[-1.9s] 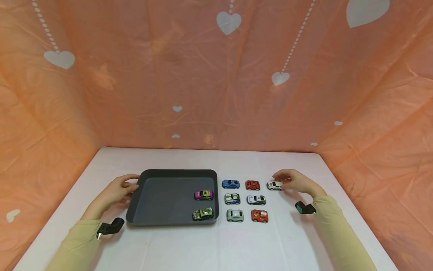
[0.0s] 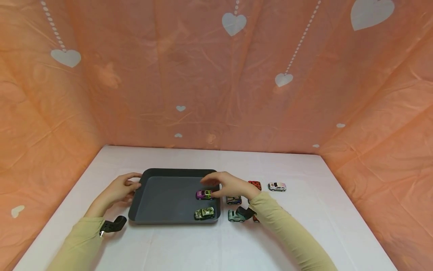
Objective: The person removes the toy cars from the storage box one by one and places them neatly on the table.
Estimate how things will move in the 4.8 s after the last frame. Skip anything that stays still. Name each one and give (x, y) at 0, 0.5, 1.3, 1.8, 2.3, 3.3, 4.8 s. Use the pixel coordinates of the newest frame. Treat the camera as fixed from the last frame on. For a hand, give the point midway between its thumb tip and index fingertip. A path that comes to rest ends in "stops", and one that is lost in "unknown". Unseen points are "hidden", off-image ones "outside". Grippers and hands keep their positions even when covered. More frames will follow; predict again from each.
purple and green toy car: (206, 195) (205, 195) (200, 196) (200, 195) (200, 196) (202, 193) (267, 196)
right hand: (203, 189) (201, 191) (196, 195) (196, 196) (197, 196) (199, 193) (262, 197)

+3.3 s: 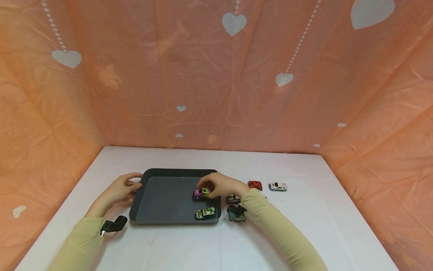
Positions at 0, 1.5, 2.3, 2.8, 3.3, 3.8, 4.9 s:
purple and green toy car: (202, 193) (268, 196) (280, 201) stops
right hand: (199, 193) (263, 197) (278, 201) (279, 201) (279, 199) (277, 198) (240, 184)

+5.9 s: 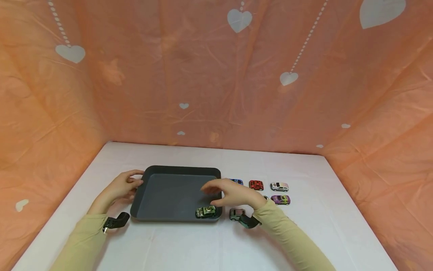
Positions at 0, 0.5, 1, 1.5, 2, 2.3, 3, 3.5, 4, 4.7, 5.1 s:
green camouflage toy car: (206, 212) (206, 212) (206, 211) (206, 212) (204, 213) (204, 212) (204, 205) (226, 198) (253, 199) (280, 208) (287, 212)
right hand: (204, 198) (200, 206) (200, 209) (202, 209) (200, 211) (201, 213) (202, 206) (222, 199) (248, 201) (276, 209) (282, 213)

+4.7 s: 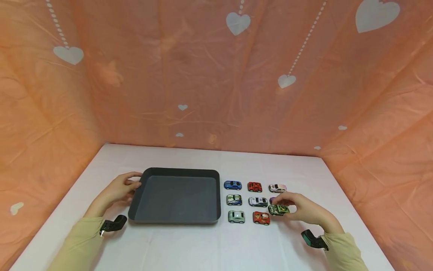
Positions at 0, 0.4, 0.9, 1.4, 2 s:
green camouflage toy car: (279, 209) (286, 213) (288, 217) stops
right hand: (274, 210) (281, 215) (285, 219) stops

